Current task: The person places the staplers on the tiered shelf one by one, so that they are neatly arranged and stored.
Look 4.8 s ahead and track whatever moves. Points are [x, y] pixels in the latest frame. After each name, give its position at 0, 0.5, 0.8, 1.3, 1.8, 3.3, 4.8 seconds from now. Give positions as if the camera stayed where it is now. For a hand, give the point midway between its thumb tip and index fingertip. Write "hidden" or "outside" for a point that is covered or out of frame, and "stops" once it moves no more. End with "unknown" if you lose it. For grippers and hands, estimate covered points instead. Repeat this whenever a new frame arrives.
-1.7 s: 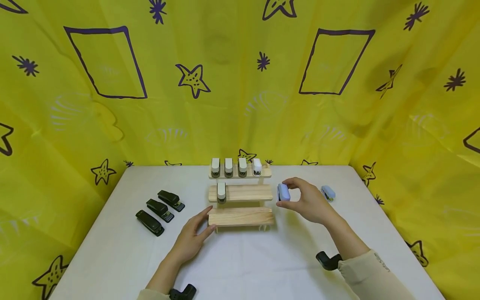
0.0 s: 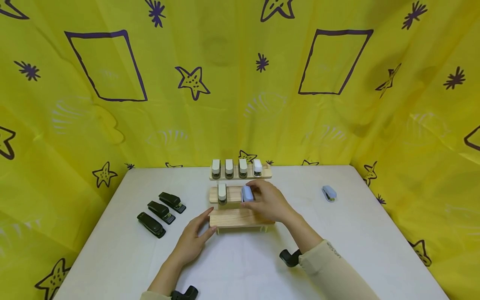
right hand: [247, 195] [242, 193] [240, 191] [240, 190] [240, 189] [269, 190] [312, 189]

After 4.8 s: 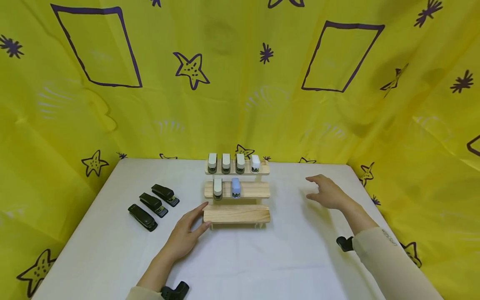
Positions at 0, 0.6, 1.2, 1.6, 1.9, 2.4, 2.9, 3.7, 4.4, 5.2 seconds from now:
small light blue stapler: hidden [325, 191] [326, 192] [326, 191] [326, 191] [325, 191] [326, 192] [326, 192] [320, 192] [307, 191]
right hand: [310, 187] [327, 191] [328, 192] [328, 192] [328, 191] [326, 192] [325, 192] [326, 193] [319, 192] [308, 191]

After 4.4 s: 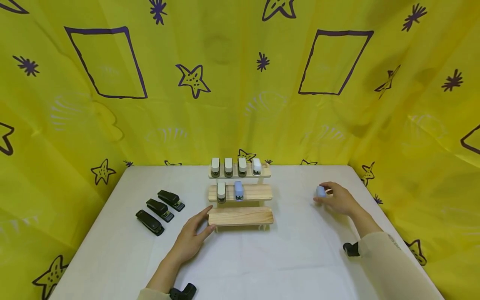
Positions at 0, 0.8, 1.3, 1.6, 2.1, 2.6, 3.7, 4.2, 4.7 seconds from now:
small light blue stapler: [321, 192] [308, 191] [298, 192] [294, 192] [285, 191] [278, 189] [259, 190] [256, 190] [254, 188]
right hand: [320, 191] [308, 191] [299, 192] [294, 192] [285, 191] [278, 189] [259, 191] [255, 189] [255, 188]

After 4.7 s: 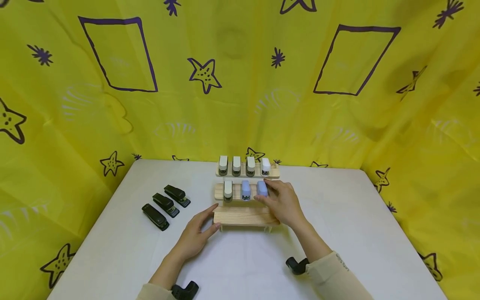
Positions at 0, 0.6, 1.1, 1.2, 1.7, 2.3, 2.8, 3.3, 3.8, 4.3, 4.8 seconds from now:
left hand: [222, 215] [223, 215] [222, 215] [222, 215] [223, 214] [223, 214] [222, 214] [222, 214] [221, 214] [216, 212] [201, 207]
right hand: [263, 189] [264, 189] [267, 191] [269, 191] [280, 197] [280, 212] [275, 218] stops

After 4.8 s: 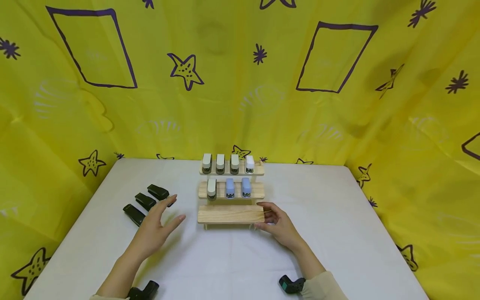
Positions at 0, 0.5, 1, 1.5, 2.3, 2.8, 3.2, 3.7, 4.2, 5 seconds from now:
large black stapler: [137, 217] [137, 217] [137, 217] [138, 218] [136, 216] [140, 214] [144, 213] [156, 214] [174, 217] [200, 222]
left hand: [184, 206] [157, 201] [143, 208] [139, 213] [139, 213] [144, 213] [148, 212] [161, 213] [181, 216] [207, 221]

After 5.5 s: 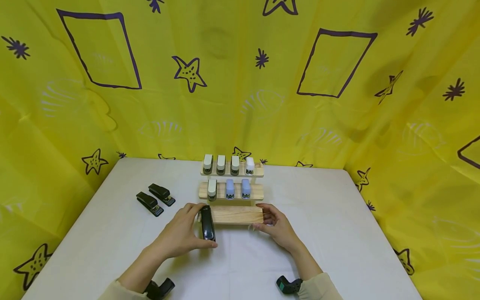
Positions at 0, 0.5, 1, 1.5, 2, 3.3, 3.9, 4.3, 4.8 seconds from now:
large black stapler: [208, 223] [214, 223] [224, 224] [234, 223] [242, 220] [247, 216] stops
left hand: [214, 223] [222, 222] [231, 223] [242, 224] [249, 220] [252, 216] [249, 220] [242, 226] [228, 230]

